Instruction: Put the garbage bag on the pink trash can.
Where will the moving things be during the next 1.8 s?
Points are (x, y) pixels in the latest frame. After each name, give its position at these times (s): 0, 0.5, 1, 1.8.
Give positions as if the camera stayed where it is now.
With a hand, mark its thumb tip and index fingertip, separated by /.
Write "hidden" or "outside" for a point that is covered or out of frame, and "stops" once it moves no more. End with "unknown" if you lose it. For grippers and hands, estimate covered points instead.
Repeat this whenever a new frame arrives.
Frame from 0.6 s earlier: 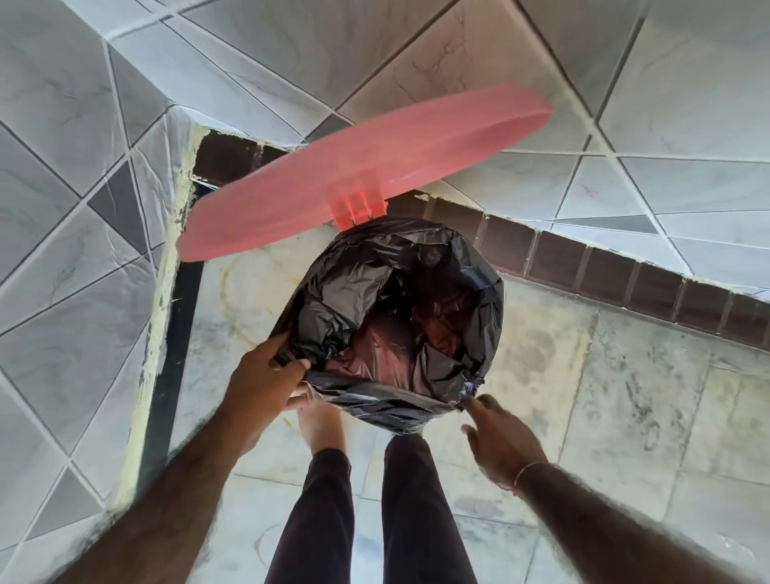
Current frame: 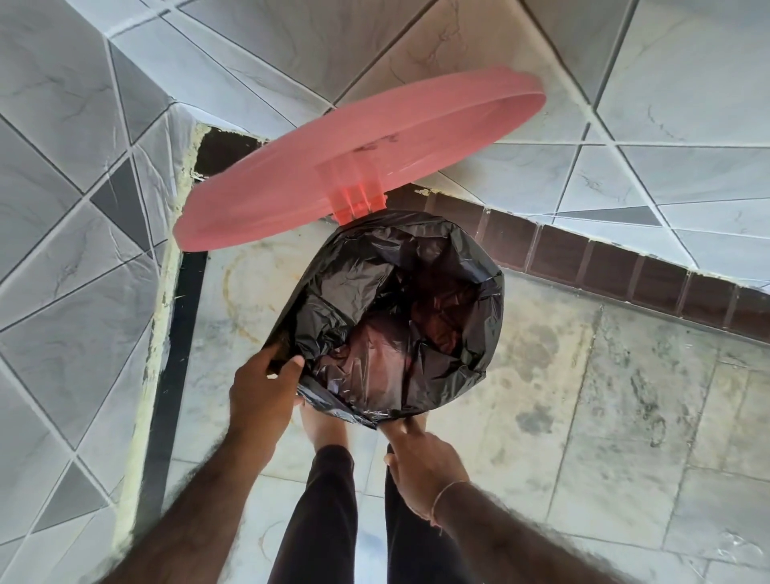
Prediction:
pink trash can lid: (361, 157) (361, 157) (361, 157) (369, 190)
left hand: (298, 358)/(291, 346) (281, 322)/(292, 323) (292, 266)/(312, 285) (182, 218)/(214, 231)
right hand: (391, 454)/(377, 414) (430, 428)/(428, 408) (503, 269)/(489, 270) (554, 170)/(518, 188)

